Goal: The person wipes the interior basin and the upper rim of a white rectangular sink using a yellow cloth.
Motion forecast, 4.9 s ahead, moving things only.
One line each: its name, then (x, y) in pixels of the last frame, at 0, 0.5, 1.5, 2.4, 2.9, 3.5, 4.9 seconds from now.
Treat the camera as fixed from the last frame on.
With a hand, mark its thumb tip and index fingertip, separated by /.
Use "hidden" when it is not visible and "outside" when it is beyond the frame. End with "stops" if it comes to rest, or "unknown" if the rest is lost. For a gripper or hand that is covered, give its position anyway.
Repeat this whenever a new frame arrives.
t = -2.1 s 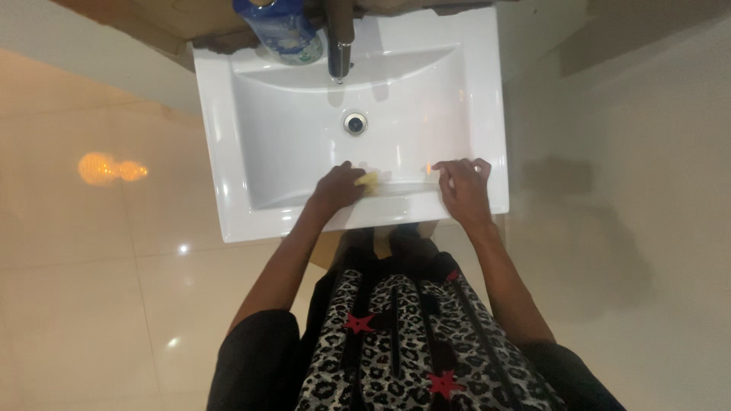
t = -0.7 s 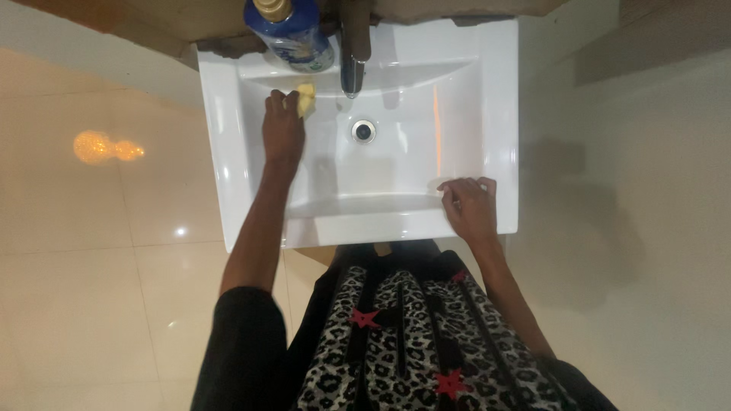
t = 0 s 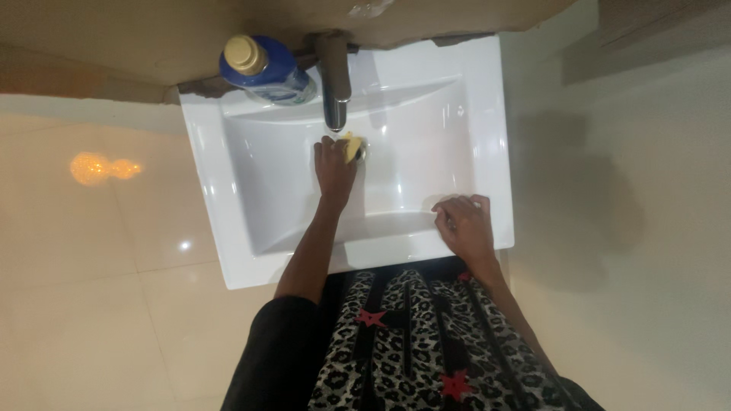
yellow cloth: (351, 146) (373, 135) (365, 148) (347, 141) (365, 146) (382, 178) (292, 121)
left hand: (347, 157)/(344, 142) (366, 139)/(365, 126) (360, 158)/(360, 146) (343, 151)/(342, 139) (361, 158)/(360, 141) (374, 184)/(383, 176) (294, 133)/(283, 119)
right hand: (440, 210)/(438, 212) (438, 211)/(437, 212) (438, 209)/(435, 210) (438, 208)/(435, 210) (439, 208)/(437, 210) (455, 210)/(453, 212) (414, 200)/(413, 186)

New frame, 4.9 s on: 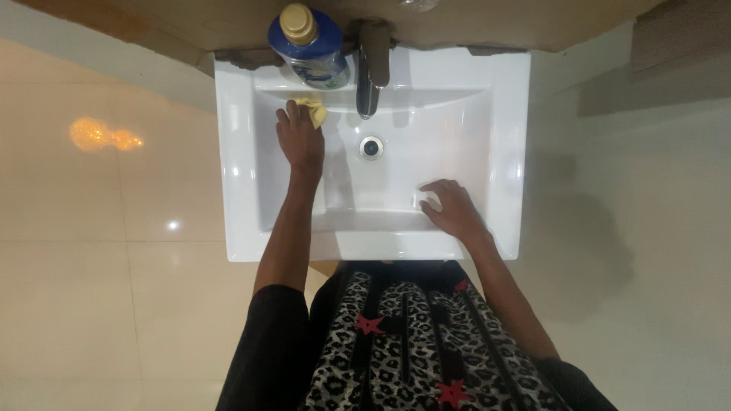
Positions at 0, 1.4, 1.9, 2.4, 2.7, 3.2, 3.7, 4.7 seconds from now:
yellow cloth: (312, 111) (347, 116) (403, 116) (363, 125) (370, 113) (409, 116) (449, 112) (403, 73)
left hand: (312, 123)/(303, 107) (355, 129)/(341, 110) (403, 132)/(399, 110) (353, 134)/(352, 115) (378, 127)/(362, 117) (414, 111)/(398, 112) (458, 101)/(442, 103) (415, 97)/(393, 60)

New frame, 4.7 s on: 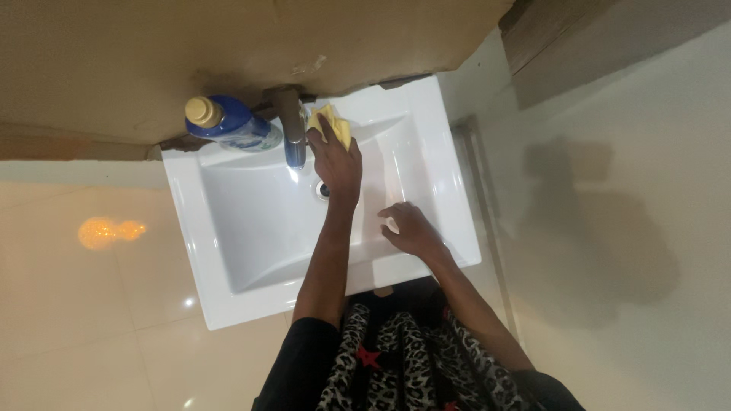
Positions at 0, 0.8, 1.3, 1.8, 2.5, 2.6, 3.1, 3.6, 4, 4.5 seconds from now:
yellow cloth: (331, 123) (397, 112) (344, 113) (380, 101) (350, 120) (362, 117) (427, 104) (384, 109) (335, 123) (323, 146)
left hand: (349, 141)/(318, 116) (392, 133)/(389, 100) (350, 131)/(335, 106) (391, 122)/(373, 94) (362, 141)/(339, 113) (380, 134)/(356, 108) (427, 122)/(431, 90) (379, 132)/(382, 101) (333, 143)/(328, 113) (321, 168)/(312, 140)

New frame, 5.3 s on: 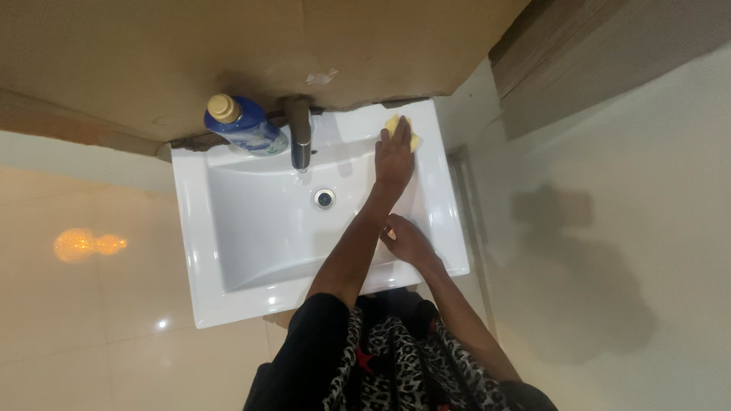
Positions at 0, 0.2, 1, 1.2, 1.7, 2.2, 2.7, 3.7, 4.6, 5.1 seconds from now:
yellow cloth: (402, 132) (399, 133) (256, 190) (258, 189) (269, 184) (291, 204) (266, 215) (237, 206) (235, 203) (241, 210)
metal faucet lever: (299, 121) (299, 121) (299, 121) (299, 121) (299, 121) (299, 121) (302, 123) (310, 109) (310, 109) (299, 114)
left hand: (405, 154)/(402, 122) (402, 154)/(402, 123) (264, 203)/(252, 183) (267, 201)/(251, 182) (282, 197)/(263, 176) (298, 208)/(287, 193) (267, 210)/(254, 198) (218, 203)/(233, 198) (208, 203)/(228, 197) (214, 207)/(229, 197)
right hand: (382, 232)/(381, 225) (382, 233)/(383, 227) (379, 233)/(376, 225) (377, 233)/(375, 225) (375, 233)/(374, 227) (319, 145)/(303, 168) (312, 137)/(311, 158) (313, 158)/(311, 166) (316, 140)/(315, 115) (298, 126)/(303, 135)

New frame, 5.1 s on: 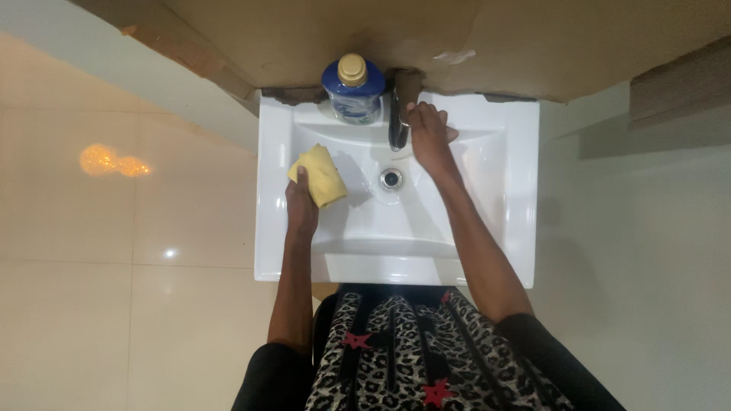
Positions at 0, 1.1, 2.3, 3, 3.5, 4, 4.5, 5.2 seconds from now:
yellow cloth: (320, 176) (391, 190) (453, 117) (495, 126) (475, 127) (435, 114) (439, 116) (500, 127)
left hand: (299, 167)/(309, 160) (394, 195)/(393, 184) (435, 139)/(465, 116) (487, 146)/(504, 130) (464, 148)/(486, 120) (422, 135)/(435, 103) (447, 142)/(433, 102) (513, 144)/(505, 117)
right hand: (411, 108)/(408, 117) (440, 205)/(438, 197) (480, 248)/(477, 243) stops

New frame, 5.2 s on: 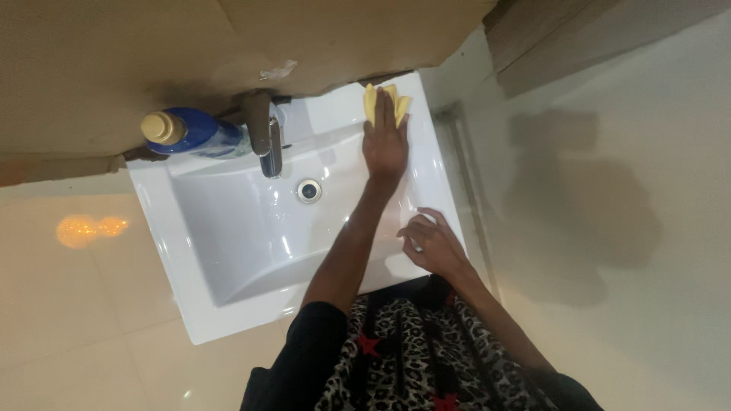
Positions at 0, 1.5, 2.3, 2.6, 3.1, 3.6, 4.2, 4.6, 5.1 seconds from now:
yellow cloth: (386, 105) (339, 121) (391, 145) (415, 185) (411, 101) (431, 162) (443, 205) (428, 126) (451, 168)
left hand: (407, 118)/(385, 93) (356, 141)/(330, 106) (403, 160)/(388, 131) (422, 204)/(419, 173) (418, 124)/(417, 92) (441, 181)/(444, 160) (443, 223)/(457, 207) (434, 142)/(437, 127) (460, 184)/(461, 173)
right hand: (406, 239)/(400, 236) (421, 228)/(420, 193) (427, 227)/(434, 187) (441, 220)/(453, 188) (459, 212)/(459, 202) (480, 216)/(465, 204) (481, 224)/(474, 208) (490, 221)/(471, 213) (501, 221)/(486, 209)

